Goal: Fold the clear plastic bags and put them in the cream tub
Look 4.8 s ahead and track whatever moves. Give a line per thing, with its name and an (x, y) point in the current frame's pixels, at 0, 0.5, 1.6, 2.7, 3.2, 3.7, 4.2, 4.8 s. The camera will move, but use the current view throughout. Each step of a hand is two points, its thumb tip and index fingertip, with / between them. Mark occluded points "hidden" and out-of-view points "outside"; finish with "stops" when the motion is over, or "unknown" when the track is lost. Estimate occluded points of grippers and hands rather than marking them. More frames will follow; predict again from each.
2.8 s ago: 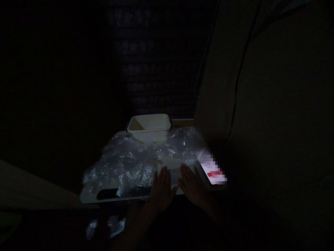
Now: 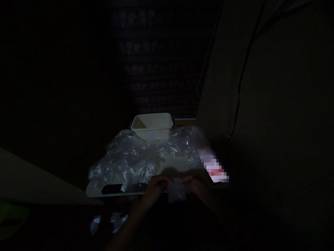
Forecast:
small folded clear plastic bag: (177, 190) (179, 173) (174, 177) (174, 176) (180, 177) (178, 188) (173, 174) (161, 141)
left hand: (167, 184)/(172, 185) (178, 183)/(177, 168) (183, 193)/(177, 171) (183, 194)/(177, 171) (179, 195)/(176, 173) (172, 194)/(177, 187) (168, 173)/(167, 174) (141, 133)/(142, 131)
right hand: (185, 179)/(182, 181) (185, 171)/(180, 163) unknown

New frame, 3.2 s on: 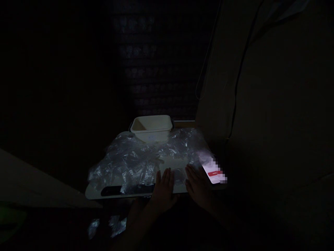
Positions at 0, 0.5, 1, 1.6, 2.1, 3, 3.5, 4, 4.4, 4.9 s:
small folded clear plastic bag: (180, 178) (177, 189) (171, 175) (160, 142) (157, 123) (148, 138) (150, 143) hidden hidden hidden
left hand: (178, 197)/(175, 174) (171, 196)/(176, 188) (167, 175)/(166, 175) (141, 135)/(142, 133) (135, 129)/(134, 125) (133, 138)/(129, 126) (134, 138)/(129, 127) (135, 130)/(135, 126) (136, 131)/(137, 127) (150, 163)/(155, 157)
right hand: (188, 183)/(184, 170) (190, 198)/(178, 183) (175, 173)/(174, 175) (165, 142)/(167, 144) (161, 121)/(162, 123) (145, 138)/(146, 136) (145, 136)/(142, 136) (155, 125)/(151, 125) (168, 141)/(166, 144) (199, 168)/(191, 161)

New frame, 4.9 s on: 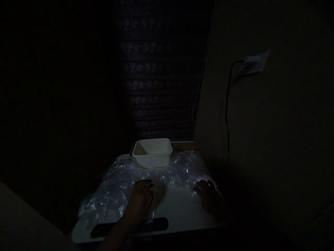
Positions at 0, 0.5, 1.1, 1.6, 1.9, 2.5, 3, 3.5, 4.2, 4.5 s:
large clear plastic bag: (184, 171) (180, 171) (175, 167) (172, 181) (171, 188) (171, 188) (184, 199) (189, 199) (179, 189) (175, 159)
left hand: (151, 193)/(156, 186) (157, 195)/(162, 188) (156, 181)/(156, 172) (161, 171)/(162, 172) (159, 173)/(158, 179) (148, 180)/(154, 176) (173, 194)/(171, 183) (174, 185)/(174, 188) (164, 172)/(161, 178) (160, 155)/(159, 154)
right hand: (202, 198)/(193, 190) (182, 163)/(181, 156) (174, 151)/(171, 153) (180, 168)/(178, 166) (183, 191)/(181, 182) (191, 185)/(183, 181) (195, 183)/(190, 182) (199, 187)/(192, 174) (193, 173)/(194, 177) (195, 157)/(192, 156)

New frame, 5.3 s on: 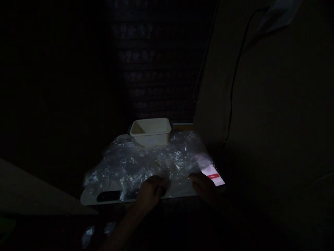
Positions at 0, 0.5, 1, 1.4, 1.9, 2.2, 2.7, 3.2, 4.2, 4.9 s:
large clear plastic bag: (178, 172) (176, 177) (180, 182) (179, 182) (178, 182) (178, 181) (176, 181) stops
left hand: (161, 189)/(167, 183) (173, 192)/(171, 179) unknown
right hand: (195, 183)/(189, 178) (183, 190)/(178, 179) (206, 197)/(193, 188) (199, 195)/(191, 192) (195, 189)/(186, 184) (171, 179)/(166, 170) (176, 179)/(171, 177) (175, 175)/(170, 172) (179, 179)/(170, 177) (176, 175)/(167, 172)

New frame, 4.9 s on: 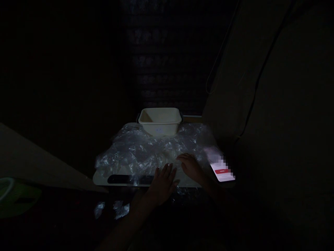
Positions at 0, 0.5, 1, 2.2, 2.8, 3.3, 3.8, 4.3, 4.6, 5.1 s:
large clear plastic bag: (182, 172) (183, 172) (189, 173) (188, 173) (189, 174) (189, 174) (188, 176) (188, 178) (185, 179) (183, 180)
left hand: (178, 184)/(178, 171) (176, 185)/(177, 170) (186, 184)/(187, 169) (191, 180)/(192, 170) (191, 180)/(192, 171) (191, 180)/(192, 171) (170, 187)/(182, 175) (168, 188)/(174, 181) (168, 187)/(173, 181) (164, 185)/(168, 182)
right hand: (183, 165)/(174, 162) (184, 178)/(176, 172) (211, 165)/(208, 161) (203, 191)/(195, 185) (206, 200)/(196, 191) (203, 204)/(196, 202) (211, 193)/(199, 183) (205, 193)/(197, 187) (200, 187)/(194, 185) (200, 187)/(195, 183)

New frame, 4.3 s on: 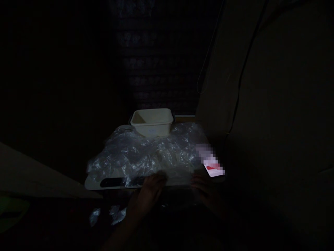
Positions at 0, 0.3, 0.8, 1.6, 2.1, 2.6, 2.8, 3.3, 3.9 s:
large clear plastic bag: (180, 176) (178, 177) (176, 179) (176, 170) stops
left hand: (161, 188)/(168, 180) (161, 186)/(166, 180) (158, 184)/(161, 181) (162, 175)/(163, 184) (163, 171)/(164, 173) (165, 186)/(173, 174) (166, 182)/(171, 176) (162, 182)/(167, 177) (168, 182)/(170, 172)
right hand: (196, 189)/(189, 184) (192, 184)/(187, 183) (192, 183)/(187, 180) (192, 176)/(189, 169) (190, 171)/(188, 164) (190, 172)/(188, 165) (190, 169)/(187, 162) stops

